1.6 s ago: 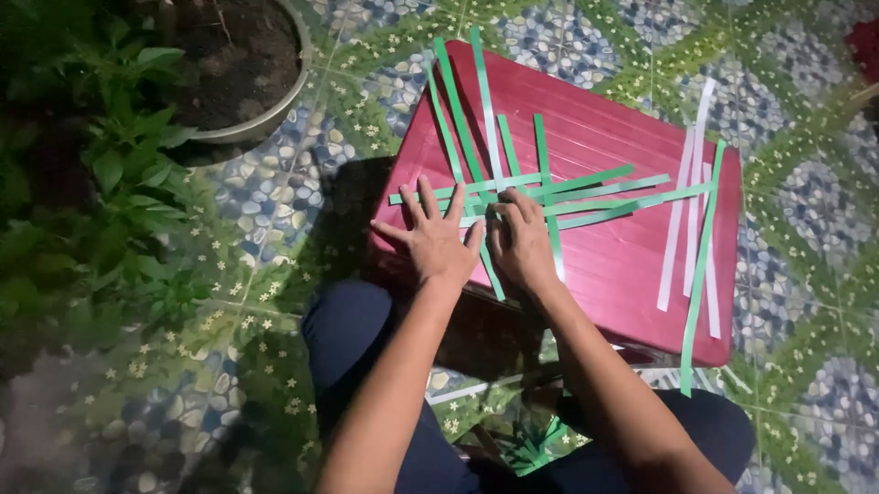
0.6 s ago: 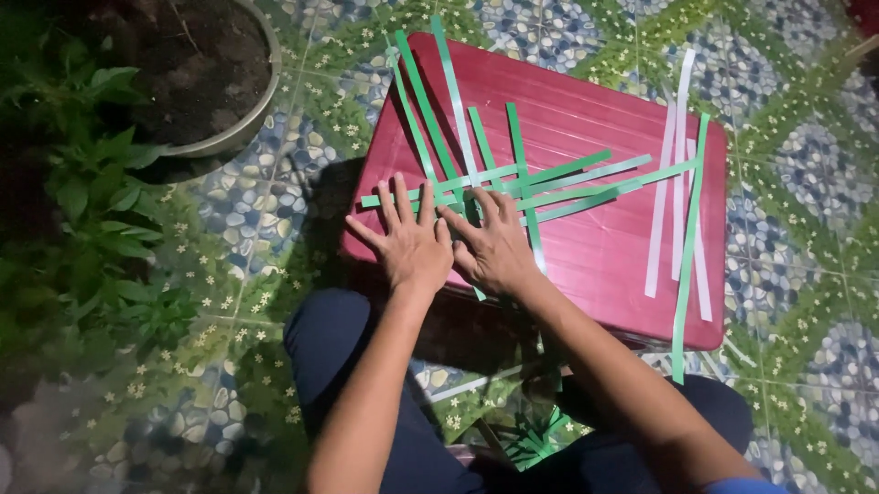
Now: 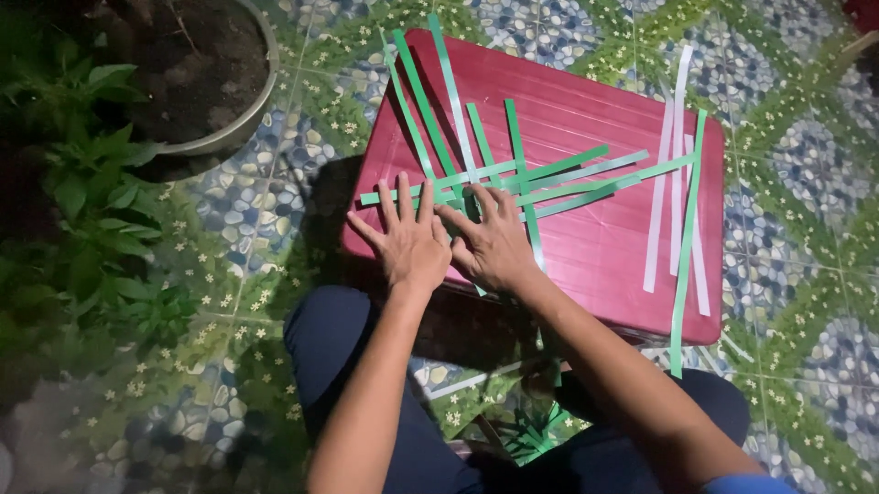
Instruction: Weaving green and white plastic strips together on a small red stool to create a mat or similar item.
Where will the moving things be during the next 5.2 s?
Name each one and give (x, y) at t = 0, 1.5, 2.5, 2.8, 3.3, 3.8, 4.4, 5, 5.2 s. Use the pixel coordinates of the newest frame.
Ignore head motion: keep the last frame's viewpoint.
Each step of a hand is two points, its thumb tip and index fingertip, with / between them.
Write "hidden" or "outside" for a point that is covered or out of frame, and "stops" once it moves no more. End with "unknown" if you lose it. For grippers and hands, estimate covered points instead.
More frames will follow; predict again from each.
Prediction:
left hand: (436, 219)/(429, 182) (441, 180)/(422, 146) (442, 188)/(429, 157) (445, 190)/(427, 158) (446, 191)/(433, 159) stops
right hand: (454, 238)/(437, 207) (459, 240)/(456, 214) (456, 243)/(467, 202) (455, 243)/(468, 202) (462, 242)/(468, 204) (457, 215)/(472, 197) stops

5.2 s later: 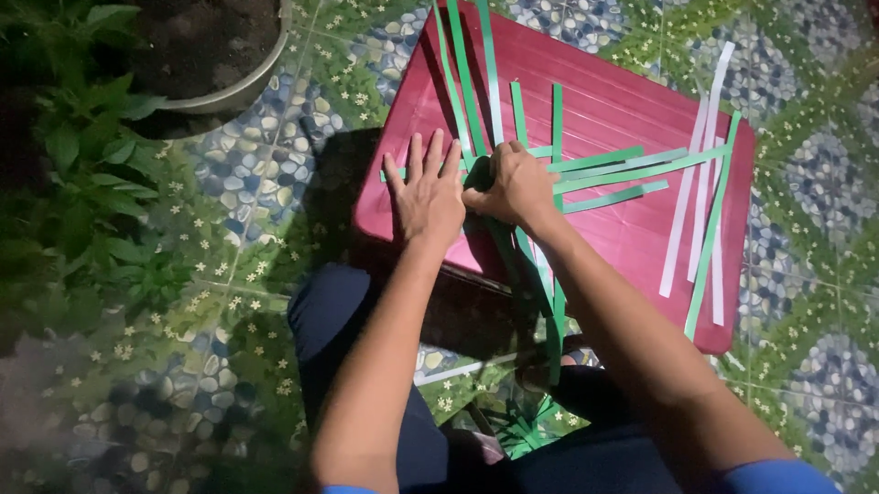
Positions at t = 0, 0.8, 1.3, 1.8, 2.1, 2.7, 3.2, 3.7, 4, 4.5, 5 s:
right hand: (468, 198)/(497, 176) (480, 191)/(498, 168) (471, 193)/(495, 170) (465, 192)/(495, 169) (458, 199)/(493, 167) (463, 195)/(503, 158) (461, 193)/(500, 163) (467, 193)/(501, 165) (467, 194)/(502, 166) (472, 196)/(511, 162) (542, 176)/(552, 151)

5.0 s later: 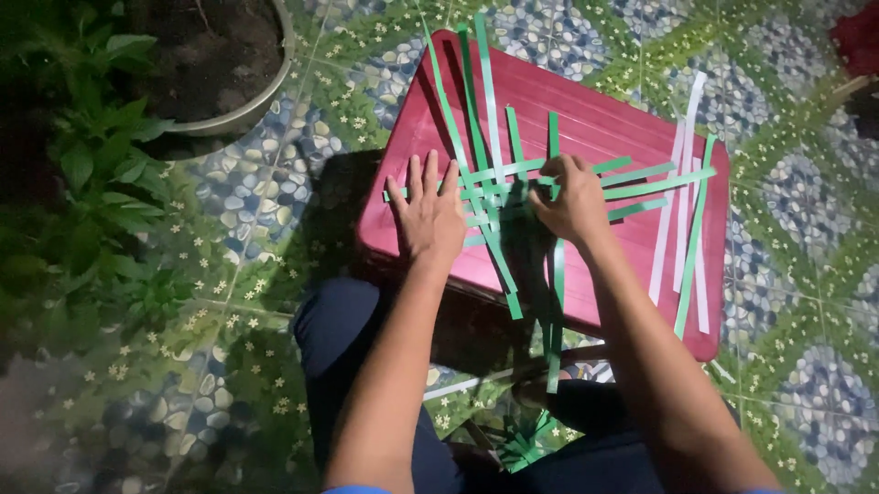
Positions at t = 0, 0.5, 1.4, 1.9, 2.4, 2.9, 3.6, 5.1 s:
left hand: (457, 190)/(455, 162) (460, 191)/(456, 163) (460, 191)/(457, 162) (460, 191)/(456, 163) (461, 190)/(458, 162) (464, 190)/(460, 163) (466, 193)/(464, 165) (478, 176)/(463, 128)
right hand: (535, 195)/(544, 172) (546, 212)/(557, 183) (509, 208)/(540, 192) (511, 213)/(517, 158) (509, 209)/(512, 165) (509, 206)/(516, 172) (518, 244)/(525, 168) (574, 263)/(575, 224)

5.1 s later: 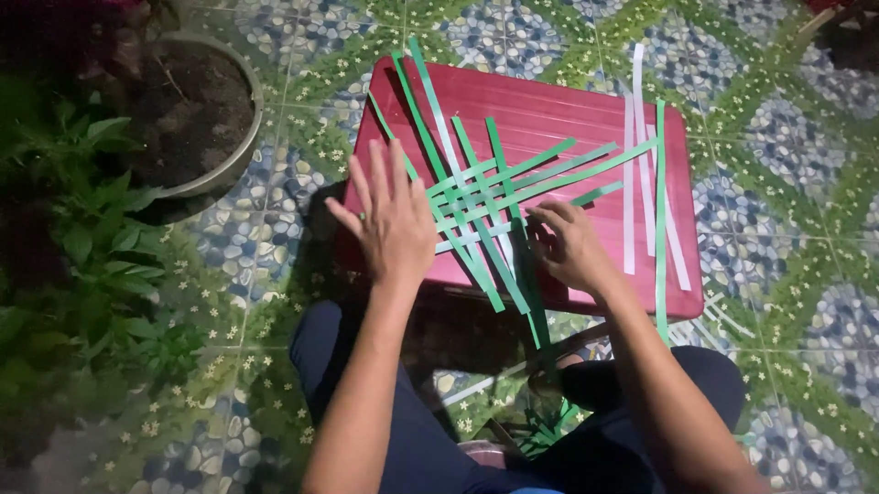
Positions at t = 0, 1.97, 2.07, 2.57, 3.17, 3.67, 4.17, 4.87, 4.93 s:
long green plastic strip: (661, 224) (685, 213) (685, 215) (823, 257) (678, 276) (601, 286) (652, 344) (579, 279) (578, 279)
left hand: (415, 186)/(394, 145) (288, 308)/(235, 325) (283, 310)/(231, 322) (287, 320)/(236, 336) (290, 326)/(244, 344) (290, 335)/(257, 342) (296, 332)/(266, 338) (295, 338)/(269, 340) (293, 340)/(269, 340)
right hand: (535, 248)/(527, 212) (689, 316)/(695, 315) (693, 318)/(694, 308) outside outside (581, 241)/(571, 226) (565, 223)/(558, 211) stops

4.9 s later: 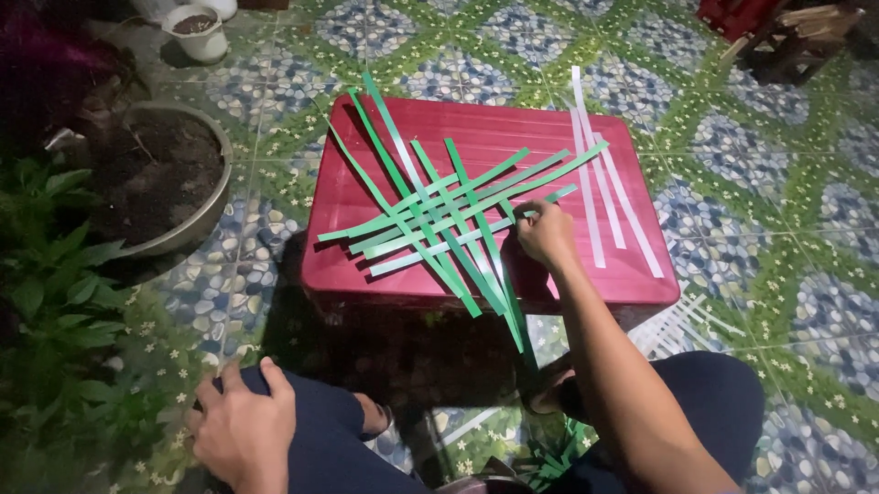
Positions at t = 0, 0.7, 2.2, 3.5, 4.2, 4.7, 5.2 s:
long green plastic strip: (552, 280) (540, 225) (545, 197) (508, 208) (516, 228) (507, 230) (543, 281)
left hand: (261, 363)/(235, 369) (266, 360)/(238, 365) (399, 199)/(377, 163) (460, 201)/(458, 178) (460, 199)/(446, 176) (456, 198)/(437, 169) (452, 200)/(444, 175)
right hand: (524, 224)/(515, 213) (545, 226)/(548, 219) (545, 210)/(547, 200) (507, 212)/(513, 211) (515, 242)/(520, 234) (503, 237)/(509, 226) (507, 188)/(501, 176)

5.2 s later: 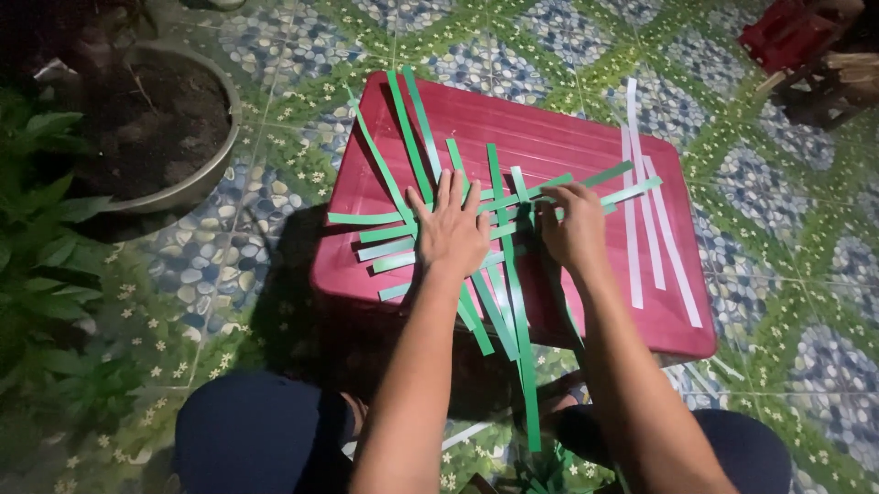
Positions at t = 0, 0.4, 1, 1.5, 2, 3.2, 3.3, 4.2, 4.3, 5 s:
long green plastic strip: (569, 316) (552, 249) (607, 302) (645, 296) (643, 291) (617, 273) (617, 271) (563, 238) (566, 238) (650, 291)
left hand: (485, 214)/(477, 183) (483, 214)/(479, 186) (484, 212)/(478, 187) (472, 206)/(475, 197) (476, 204)/(481, 184) (476, 201)/(478, 191) (476, 200)/(478, 191) (474, 197)/(471, 185) (475, 197)/(473, 184) (389, 144)/(346, 106)
right hand: (543, 207)/(539, 193) (514, 193)/(505, 187) (506, 192)/(496, 175) (501, 197)/(495, 175) (499, 198)/(492, 179) (503, 190)/(488, 174) (500, 192)/(488, 176) stops

